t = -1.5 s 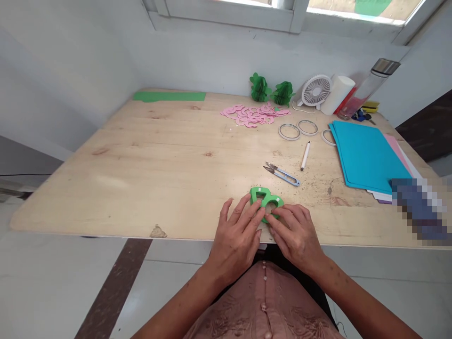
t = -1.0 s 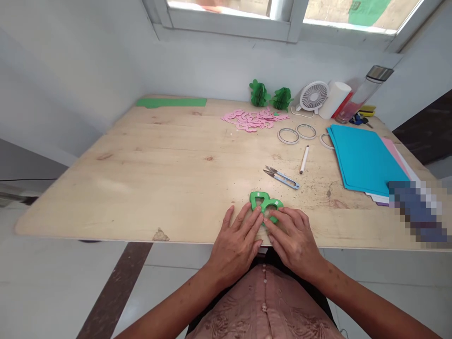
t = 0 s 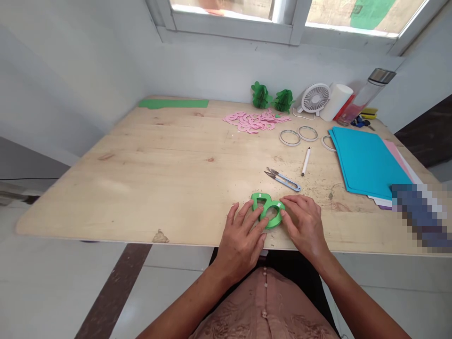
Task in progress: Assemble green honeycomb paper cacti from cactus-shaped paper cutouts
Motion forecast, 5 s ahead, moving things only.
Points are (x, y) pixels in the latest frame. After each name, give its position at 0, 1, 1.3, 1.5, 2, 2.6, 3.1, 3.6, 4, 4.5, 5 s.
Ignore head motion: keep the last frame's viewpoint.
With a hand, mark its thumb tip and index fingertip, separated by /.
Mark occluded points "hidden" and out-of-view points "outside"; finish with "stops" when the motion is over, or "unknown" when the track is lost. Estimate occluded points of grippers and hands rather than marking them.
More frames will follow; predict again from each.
left hand: (262, 234)/(272, 221) (266, 219)/(273, 217) (272, 210)/(276, 210) (272, 210)/(276, 211) (271, 209)/(276, 213) (234, 236)/(239, 240) (227, 276)/(238, 280) (252, 219)/(258, 222) (258, 222)/(262, 219) (258, 221)/(263, 219) (258, 207)/(259, 206)
right hand: (283, 211)/(279, 202) (282, 214)/(278, 205) (283, 216)/(275, 202) (283, 216)/(274, 201) (283, 215)/(275, 199) (279, 221)/(272, 210) (278, 222)/(270, 217) (277, 222)/(270, 216) (278, 220)/(271, 215) (278, 222)/(270, 216) (275, 211)/(271, 205)

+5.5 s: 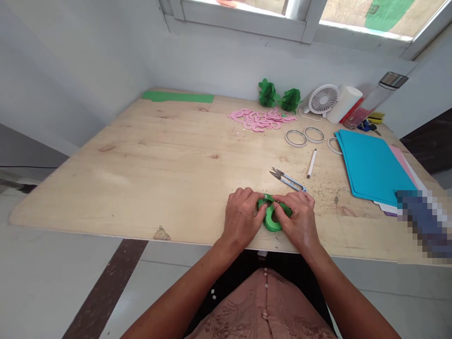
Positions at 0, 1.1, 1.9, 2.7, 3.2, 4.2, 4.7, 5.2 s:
left hand: (262, 205)/(264, 202) (262, 201)/(265, 201) (263, 200)/(265, 201) (258, 201)/(262, 203) (215, 248)/(212, 262) (232, 255)/(236, 261) (250, 221)/(261, 220) (250, 222)/(260, 224)
right hand: (275, 203)/(271, 201) (272, 202)/(269, 203) (272, 202)/(269, 202) (271, 203)/(269, 203) (272, 204)/(269, 205) (269, 218)/(263, 208) (270, 219)/(268, 199) (270, 220)/(268, 199)

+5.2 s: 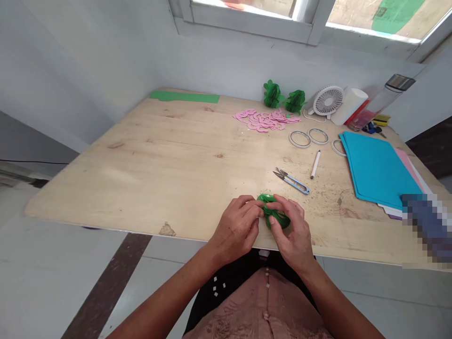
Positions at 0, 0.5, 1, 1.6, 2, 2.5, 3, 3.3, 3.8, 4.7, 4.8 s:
left hand: (254, 220)/(264, 222) (252, 223)/(263, 224) (250, 226)/(257, 229) (253, 228)/(261, 230) (251, 229)/(258, 230) (252, 229)/(261, 228) (266, 228)/(277, 226) (266, 231)/(277, 229) (267, 233)/(278, 231) (272, 228)/(277, 222) (271, 227)/(277, 221)
right hand: (274, 219)/(273, 198) (289, 234)/(286, 217) (286, 242)/(279, 225) (284, 243)/(277, 227) (283, 247)/(273, 233) (285, 246)/(275, 229) (289, 220)/(284, 206) (289, 215)/(285, 203) (291, 210)/(288, 202) (289, 214)/(287, 204) (289, 213)/(287, 203)

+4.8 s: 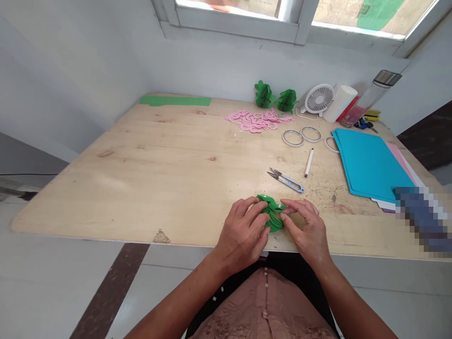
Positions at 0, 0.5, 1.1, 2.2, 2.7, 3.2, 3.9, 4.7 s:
left hand: (266, 228)/(270, 222) (262, 228)/(267, 225) (274, 234)/(276, 221) (266, 236)/(273, 225) (272, 212)/(276, 215) (273, 211)/(275, 216) (253, 245)/(257, 255) (258, 235)/(268, 216)
right hand: (282, 213)/(280, 203) (284, 211)/(281, 203) (281, 211)/(278, 202) (283, 217)/(279, 211) (282, 215)/(277, 217) (281, 215)/(276, 218) (278, 223)/(271, 221) (273, 231)/(268, 216)

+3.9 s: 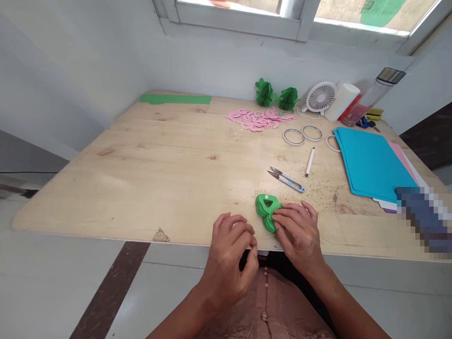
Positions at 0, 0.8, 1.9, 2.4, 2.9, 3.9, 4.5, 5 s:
left hand: (253, 245)/(257, 255) (258, 235)/(268, 215) (255, 224)/(265, 210) (260, 204)/(266, 197) (257, 207)/(265, 198) (258, 206)/(264, 198) (262, 202)/(265, 203) (262, 201)/(266, 203)
right hand: (278, 223)/(271, 221) (273, 230)/(268, 216) (287, 233)/(279, 215) (277, 213)/(274, 202) (277, 214)/(273, 200) (276, 213)/(271, 206) (270, 203)/(263, 202) (271, 204)/(262, 203)

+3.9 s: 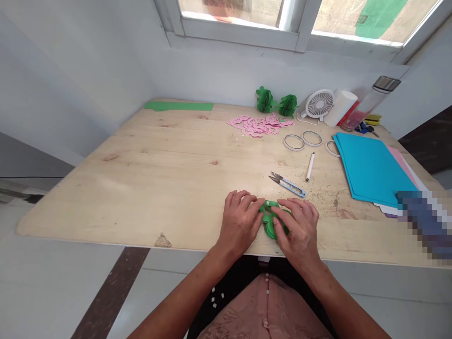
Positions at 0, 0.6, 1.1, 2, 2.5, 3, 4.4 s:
left hand: (260, 211)/(265, 202) (263, 207)/(266, 208) (263, 206)/(267, 208) (262, 207)/(267, 209) (261, 206)/(265, 209) (247, 221)/(250, 229) (254, 233)/(267, 217)
right hand: (277, 218)/(272, 211) (271, 208)/(264, 207) (272, 209)/(264, 208) (272, 209)/(263, 208) (272, 210)/(264, 208) (272, 212)/(266, 209) (276, 237)/(273, 224)

